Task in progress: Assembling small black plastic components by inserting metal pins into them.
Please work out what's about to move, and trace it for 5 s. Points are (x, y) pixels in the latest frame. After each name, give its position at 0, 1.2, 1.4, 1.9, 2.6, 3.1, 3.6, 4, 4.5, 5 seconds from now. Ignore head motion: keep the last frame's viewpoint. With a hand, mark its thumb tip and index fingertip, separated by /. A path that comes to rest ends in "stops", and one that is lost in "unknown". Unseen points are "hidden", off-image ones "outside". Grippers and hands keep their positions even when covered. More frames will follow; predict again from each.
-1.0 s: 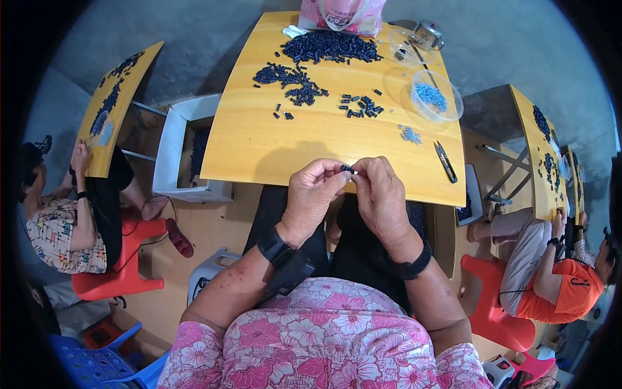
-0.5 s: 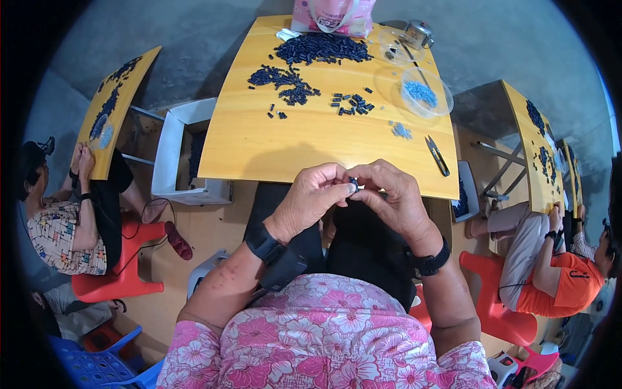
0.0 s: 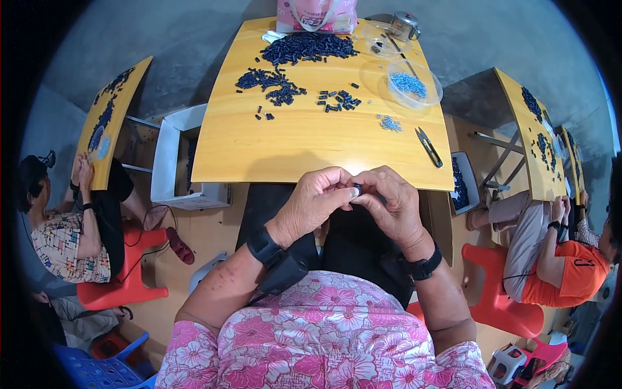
small black plastic component: hidden hidden hidden hidden (338, 117) (342, 135) (329, 160) (330, 162) (333, 166) (332, 168)
left hand: (354, 191)/(358, 191) (319, 166)/(321, 165) (320, 165)/(321, 164) (321, 168)/(321, 165) (322, 168)/(322, 165) (322, 164)/(322, 162) (327, 165)/(328, 165) (323, 165)/(332, 164) (328, 171)/(333, 170) (330, 173)/(329, 169)
right hand: (355, 200)/(357, 182) (396, 162)/(395, 158) (367, 133)/(367, 126) (353, 118)/(350, 107) (344, 119)/(343, 113) (343, 140)/(345, 133) (334, 164)/(336, 157) (340, 169)/(336, 158) (342, 171)/(334, 162) (388, 147)/(389, 142)

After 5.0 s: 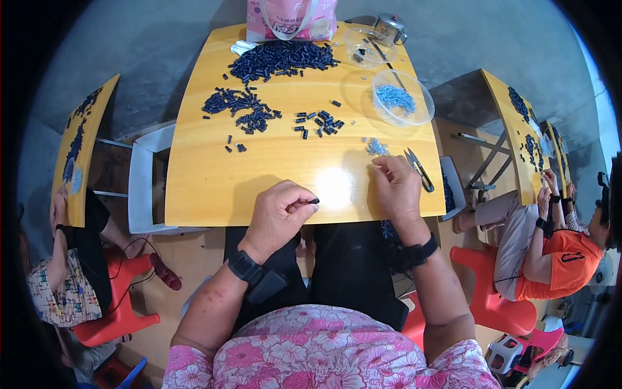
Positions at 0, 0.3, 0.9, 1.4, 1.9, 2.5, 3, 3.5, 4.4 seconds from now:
right hand: (374, 171)/(374, 165) (380, 159)/(378, 157) (379, 163)/(376, 160) (374, 165)/(371, 162) (370, 170)/(370, 169) (339, 189)/(341, 180) (329, 193)/(329, 186) (330, 198)/(327, 191) (327, 193)/(321, 185)

